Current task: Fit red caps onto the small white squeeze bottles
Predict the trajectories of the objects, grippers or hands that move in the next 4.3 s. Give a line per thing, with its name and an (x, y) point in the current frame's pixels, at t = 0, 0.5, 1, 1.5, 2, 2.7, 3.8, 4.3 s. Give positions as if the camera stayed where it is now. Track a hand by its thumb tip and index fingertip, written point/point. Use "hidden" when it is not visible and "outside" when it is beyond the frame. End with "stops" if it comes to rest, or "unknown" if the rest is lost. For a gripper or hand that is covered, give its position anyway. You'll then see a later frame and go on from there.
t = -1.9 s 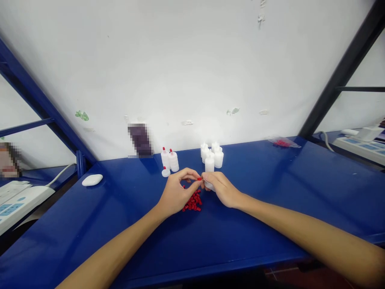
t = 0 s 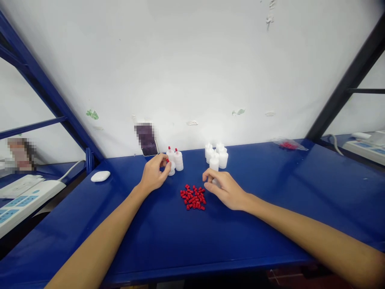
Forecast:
left hand: (170, 163)/(169, 163) (169, 163)/(167, 163) (184, 182)/(191, 183) (188, 184)/(191, 186) (190, 186)/(194, 186) (200, 176)/(204, 174) (206, 187)/(218, 184) (212, 186)/(215, 186)
right hand: (204, 183)/(204, 184) (209, 187)/(212, 193) (207, 186)/(200, 187) (212, 184)/(211, 191) (209, 182)/(208, 180) (205, 183)/(207, 187) (208, 187)/(202, 177) (213, 184)/(205, 177)

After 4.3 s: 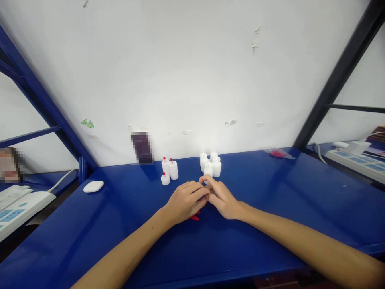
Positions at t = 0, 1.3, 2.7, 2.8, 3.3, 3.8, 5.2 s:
white squeeze bottle nozzle top: hidden (160, 172) (165, 179) stops
small red cap: hidden (156, 168) (164, 174) stops
small white squeeze bottle: (208, 170) (208, 170) (208, 170) (208, 170) (208, 170) (208, 176) (207, 179)
left hand: (206, 198)/(208, 198) (159, 168)/(157, 170) (152, 166)/(152, 172) (153, 166)/(153, 173) (184, 185)/(185, 188) (190, 190)/(196, 189) (180, 198)/(185, 198)
right hand: (206, 196)/(199, 189) (197, 198)/(195, 197) (208, 187)/(202, 193) (208, 187)/(202, 193) (204, 191)/(202, 196) (211, 178)/(208, 165) (206, 175)/(201, 172)

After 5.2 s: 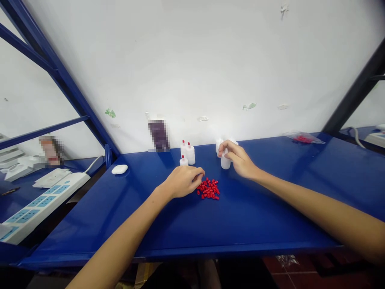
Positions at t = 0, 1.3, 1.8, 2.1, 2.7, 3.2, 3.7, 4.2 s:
small white squeeze bottle: (226, 161) (224, 170) (222, 173) (223, 174) (229, 177) (229, 173) (226, 173) (219, 170)
small red cap: hidden (206, 172) (212, 162) (219, 156) (196, 148) (180, 142) (182, 152) (183, 153)
white squeeze bottle nozzle top: hidden (225, 161) (221, 163) (223, 164) (202, 154) (185, 146) (183, 158) (184, 158)
left hand: (200, 176)/(204, 177) (206, 173)/(207, 173) (214, 162)/(215, 160) (223, 159)/(221, 157) (227, 166)/(226, 167) (185, 144)/(185, 145) (183, 151)/(185, 147) (195, 185)/(197, 182)
right hand: (227, 155)/(221, 152) (217, 159)/(219, 162) (215, 167)/(212, 166) (213, 166)/(216, 173) (219, 162)/(224, 180) (222, 158)/(222, 174) (222, 161)/(219, 173) (217, 161)/(209, 162)

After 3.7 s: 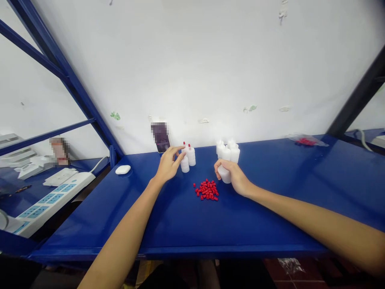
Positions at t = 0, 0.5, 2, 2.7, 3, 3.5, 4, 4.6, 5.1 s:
small red cap: hidden hidden (216, 168) (184, 149) stops
small red cap: hidden hidden hidden hidden hidden hidden (205, 171) (209, 174) (213, 177)
left hand: (184, 153)/(186, 149) (195, 185)/(197, 182) (217, 172)/(223, 171) (184, 152)/(186, 146) (190, 159)/(196, 156) (201, 178)/(212, 179) (205, 174)/(207, 172) (207, 177)/(210, 176) (212, 178)/(216, 177)
right hand: (221, 162)/(218, 174) (216, 162)/(208, 164) (212, 169)/(218, 178) (215, 161)/(217, 173) (214, 163)/(217, 174) (211, 164)/(214, 173) (213, 166)/(216, 176) (209, 173)/(218, 179) (211, 175)/(212, 180)

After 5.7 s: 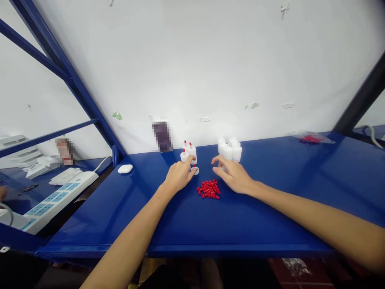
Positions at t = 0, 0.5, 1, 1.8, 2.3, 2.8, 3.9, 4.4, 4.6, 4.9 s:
small red cap: (203, 167) (195, 162) (194, 161) (194, 161) (194, 161) (194, 161) (194, 161) hidden hidden hidden
white squeeze bottle nozzle top: hidden hidden hidden hidden hidden hidden hidden (207, 159) (196, 160) (195, 162)
small red cap: hidden hidden hidden hidden hidden (202, 181) hidden (202, 158) (193, 156) (192, 157)
left hand: (195, 170)/(195, 163) (194, 172)/(197, 169) (200, 174)/(205, 174) (208, 178)/(210, 180) (204, 183)/(206, 183) (202, 183)/(204, 183) (217, 176)/(219, 176) (203, 162)/(203, 160) (192, 159)/(192, 156) (191, 161)/(191, 155)

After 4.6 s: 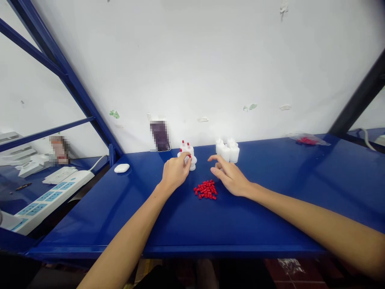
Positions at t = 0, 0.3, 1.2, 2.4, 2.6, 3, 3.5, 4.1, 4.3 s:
white squeeze bottle nozzle top: hidden hidden hidden hidden hidden (214, 170) (192, 156) (191, 161) (190, 161)
small red cap: hidden hidden hidden hidden hidden (208, 168) (187, 152) (189, 155) (189, 156)
left hand: (190, 160)/(190, 156) (189, 161)/(189, 155) (201, 171)/(203, 169) (210, 179)/(213, 175) (212, 180)/(214, 176) (205, 171)/(208, 168) (188, 157)/(189, 153) (193, 163)/(196, 157) (201, 178)/(205, 180)
right hand: (211, 168)/(208, 163) (211, 169)/(208, 166) (213, 181)/(211, 182) (213, 175)/(207, 169) (215, 177)/(206, 169) (209, 171)/(206, 160) (210, 170)/(207, 163) (213, 170)/(206, 167) (215, 168)/(206, 169)

